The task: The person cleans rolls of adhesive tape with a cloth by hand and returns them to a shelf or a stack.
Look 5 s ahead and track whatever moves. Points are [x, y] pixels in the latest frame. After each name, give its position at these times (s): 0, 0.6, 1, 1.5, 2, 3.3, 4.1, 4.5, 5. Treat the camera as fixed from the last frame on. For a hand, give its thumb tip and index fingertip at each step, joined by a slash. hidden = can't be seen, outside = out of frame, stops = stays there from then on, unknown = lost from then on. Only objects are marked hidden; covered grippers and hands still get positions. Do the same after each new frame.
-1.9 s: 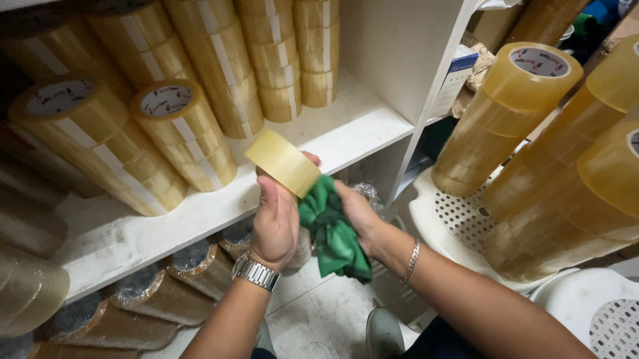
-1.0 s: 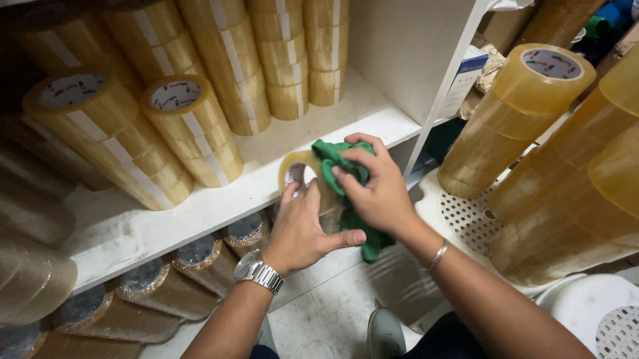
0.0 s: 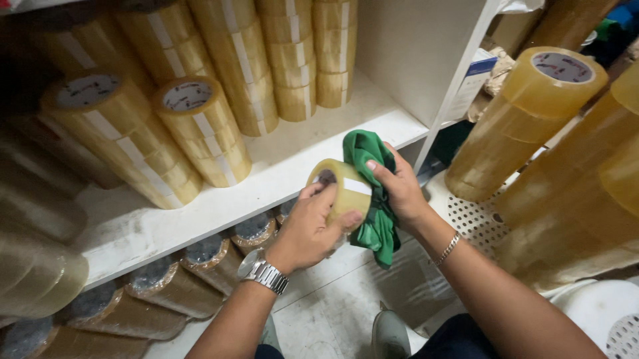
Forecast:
green cloth: [373, 194] [372, 197] [370, 200] [370, 201] [366, 205] [349, 203] [360, 204] [349, 184] [316, 170]
roll of clear yellowish tape: [340, 191] [273, 136] [193, 76] [184, 77] [170, 75] stops
roll of clear yellowish tape: [629, 88] [629, 88] [629, 88] [629, 88] [629, 88] [629, 88] outside [459, 33] [310, 160]
left hand: [360, 221]/[354, 205] [265, 179]/[268, 168] [158, 118]/[172, 110] [168, 109]/[174, 87] [219, 118]/[228, 85] [359, 226]/[349, 210] [359, 206]/[335, 165] [344, 196]/[352, 178] [305, 179]/[321, 172]
right hand: [371, 168]/[368, 147] [368, 168]/[365, 150] [368, 169]/[363, 161] [366, 171]/[360, 162] [359, 176]/[361, 159] [631, 87]/outside outside [439, 84]/outside [308, 217]/[345, 101]

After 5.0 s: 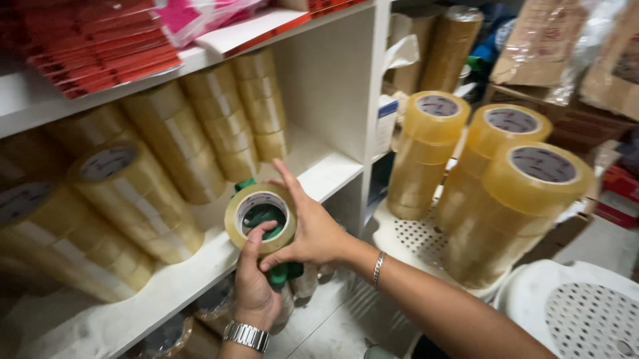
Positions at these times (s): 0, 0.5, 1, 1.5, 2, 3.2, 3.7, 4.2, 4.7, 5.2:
green cloth: [268, 227] [299, 198] [262, 212] [247, 240] [242, 247] [291, 185] [310, 199] [273, 193] [291, 173] [294, 187]
roll of clear yellowish tape: [262, 218] [264, 235] [252, 235] hidden hidden [295, 247] [261, 211] [247, 228] [295, 239] [301, 246]
left hand: [259, 238]/[274, 228] [250, 246]/[265, 241] [293, 247]/[258, 220] [298, 293]/[294, 281] [281, 290]/[294, 257] [303, 275]/[303, 258] [230, 220]/[266, 203] [268, 221]/[273, 206] [339, 295]/[307, 261] [324, 280]/[303, 262]
right hand: [265, 275]/[278, 165] [309, 228]/[310, 193] [279, 261]/[278, 204] [261, 274]/[265, 231] [255, 276]/[259, 234] [306, 193]/[290, 216] [310, 203]/[296, 211] [276, 224]/[300, 192] [292, 190]/[302, 175] [292, 221]/[297, 210]

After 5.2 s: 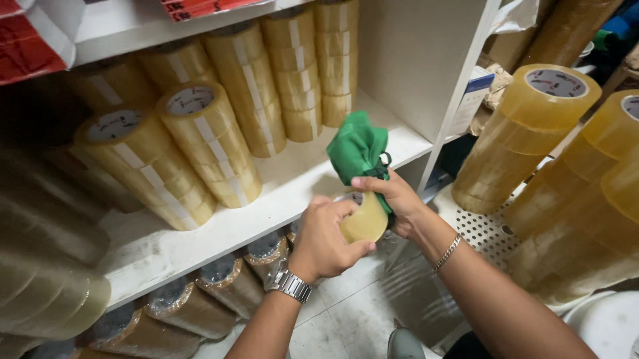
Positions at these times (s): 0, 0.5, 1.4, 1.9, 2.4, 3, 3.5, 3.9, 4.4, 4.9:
green cloth: [359, 155] [384, 154] [371, 182] [370, 180] [375, 175] [367, 169] [343, 186] [332, 199] [322, 203] [342, 203]
roll of clear yellowish tape: [360, 215] [355, 202] [115, 107] [107, 106] [106, 105] [91, 111] stops
roll of clear yellowish tape: [550, 97] [550, 97] [550, 97] [550, 97] [550, 97] [550, 97] [550, 97] [544, 92] [528, 82] [400, 119]
left hand: [379, 254]/[360, 232] [339, 227]/[351, 203] [108, 135]/[101, 109] [121, 138]/[97, 114] [123, 128]/[89, 111] [255, 159]/[249, 153] [354, 216]/[315, 179] [353, 244]/[336, 208] [326, 213]/[341, 203] [326, 208]/[372, 191]
right hand: [352, 188]/[358, 178] [374, 172]/[366, 178] [363, 184]/[360, 186] [359, 186]/[360, 185] [367, 179]/[363, 183] [360, 182]/[365, 176] [401, 156]/[420, 114] [498, 110]/[526, 99] [482, 106]/[508, 98] [375, 147]/[392, 123]

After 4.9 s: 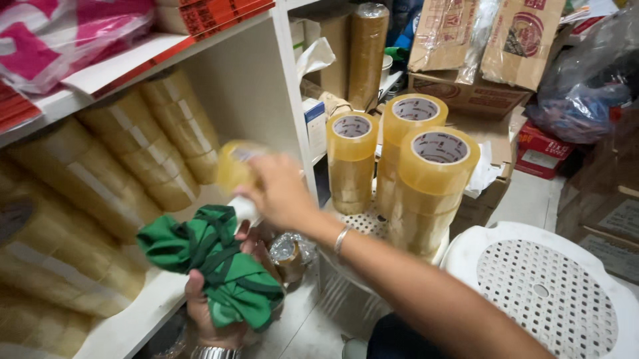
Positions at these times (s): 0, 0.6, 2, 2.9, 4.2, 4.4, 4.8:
green cloth: [213, 264] [180, 274] [185, 239] [238, 240] [224, 241] [223, 259] [230, 253]
roll of clear yellowish tape: [243, 170] hidden hidden [242, 287] [207, 274] [199, 273] [195, 262]
left hand: [194, 278]/[242, 240] [199, 285]/[192, 259] [274, 295]/[248, 256] [256, 313]/[246, 276] [245, 297]/[221, 274] [240, 299]/[216, 273] [239, 286]/[216, 265]
right hand: [236, 197]/[245, 171] [223, 239]/[211, 237] [207, 274]/[206, 245] [235, 267]/[228, 226] [210, 258]/[222, 239] [208, 280]/[208, 262] [203, 279]/[202, 259]

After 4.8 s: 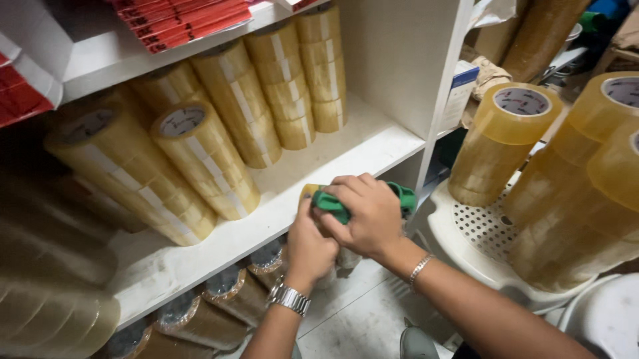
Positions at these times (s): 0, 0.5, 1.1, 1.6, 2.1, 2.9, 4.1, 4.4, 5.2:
green cloth: [349, 201] [349, 205] [336, 183] [364, 236] [355, 250] [364, 217] [387, 214] [357, 203] [369, 216]
roll of clear yellowish tape: [316, 199] [316, 195] [324, 215] [322, 198] [327, 177] [316, 196] [332, 208] [314, 185] [279, 168]
left hand: [342, 236]/[325, 209] [330, 242]/[326, 208] [345, 240]/[330, 212] [290, 196]/[315, 199] [289, 193]/[322, 164] [385, 232]/[344, 214] [335, 233]/[342, 227] [327, 212]/[335, 198] [300, 213]/[299, 199]
right hand: [320, 217]/[323, 199] [316, 221]/[323, 199] [320, 195]/[333, 196] [335, 184]/[328, 192] [336, 190]/[335, 200] [343, 185]/[352, 181] [357, 214]/[342, 184] [332, 227]/[339, 172] [359, 170]/[344, 177]

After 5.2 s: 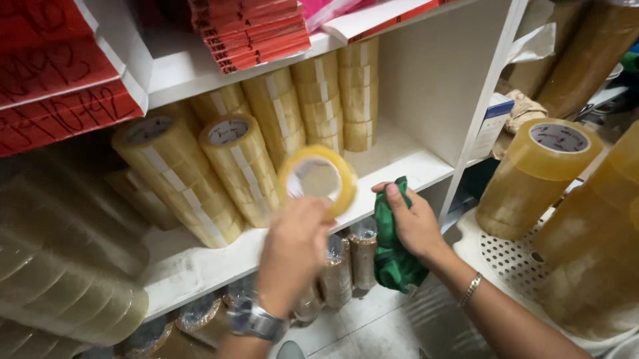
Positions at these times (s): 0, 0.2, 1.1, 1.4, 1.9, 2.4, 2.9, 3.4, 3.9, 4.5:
green cloth: [396, 237] [399, 237] [397, 237] [398, 238] [393, 230] [361, 247] [370, 239] [363, 228] [340, 222] [385, 191]
roll of clear yellowish tape: [316, 182] [278, 144] [225, 116] [226, 113] [220, 113] stops
roll of clear yellowish tape: [552, 151] [552, 151] [552, 151] [552, 151] [552, 151] [552, 151] [546, 140] [385, 212] [370, 221] [351, 232]
left hand: [332, 227]/[332, 214] [285, 184]/[284, 181] [222, 154]/[220, 125] [215, 144]/[213, 103] [411, 271]/[392, 191] [373, 271]/[338, 214] [383, 264]/[349, 215] [368, 245]/[356, 210] [318, 208]/[344, 203] [355, 246]/[335, 203]
right hand: [391, 191]/[374, 197] [393, 190]/[378, 192] [394, 193]/[381, 194] [391, 193]/[380, 195] [392, 192]/[385, 207] [433, 172]/[455, 146] [506, 169]/[531, 145] [369, 226]/[369, 196] [376, 298]/[336, 232] [385, 215]/[386, 177]

